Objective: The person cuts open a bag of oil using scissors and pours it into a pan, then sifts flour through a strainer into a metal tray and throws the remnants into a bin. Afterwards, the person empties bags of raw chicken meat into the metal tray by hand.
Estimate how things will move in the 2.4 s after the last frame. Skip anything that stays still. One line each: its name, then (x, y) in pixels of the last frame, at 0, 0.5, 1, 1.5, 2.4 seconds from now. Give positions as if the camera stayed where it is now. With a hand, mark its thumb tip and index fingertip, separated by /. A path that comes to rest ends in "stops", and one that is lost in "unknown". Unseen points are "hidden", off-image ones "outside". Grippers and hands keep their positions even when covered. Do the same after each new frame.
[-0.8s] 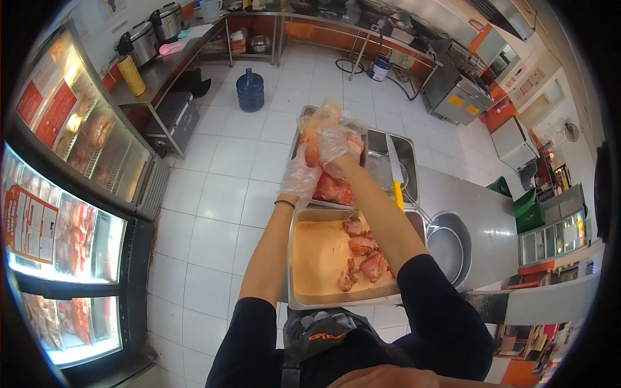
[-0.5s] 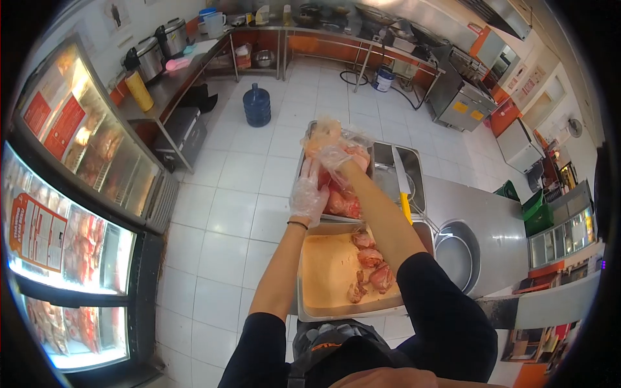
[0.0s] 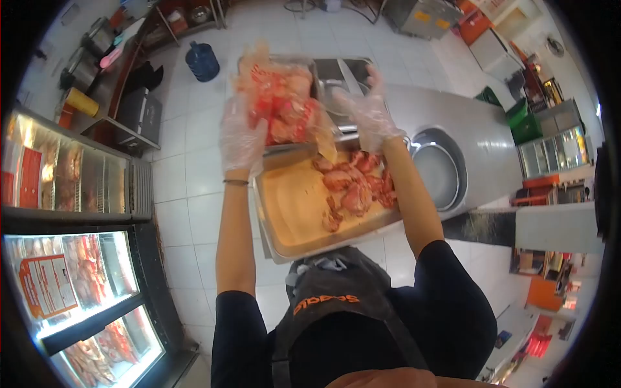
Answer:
clear plastic chicken bag with red print: (275, 97) (302, 96) (308, 96) (300, 85) (333, 90)
left hand: (261, 118)/(251, 92) (388, 199)/(387, 205) (327, 156)/(323, 155) (315, 129)/(313, 131) (351, 166)/(342, 150)
right hand: (339, 94)/(363, 75) (381, 158)/(383, 157) (397, 158)/(398, 155) (406, 160)/(406, 158) (413, 175)/(416, 169)

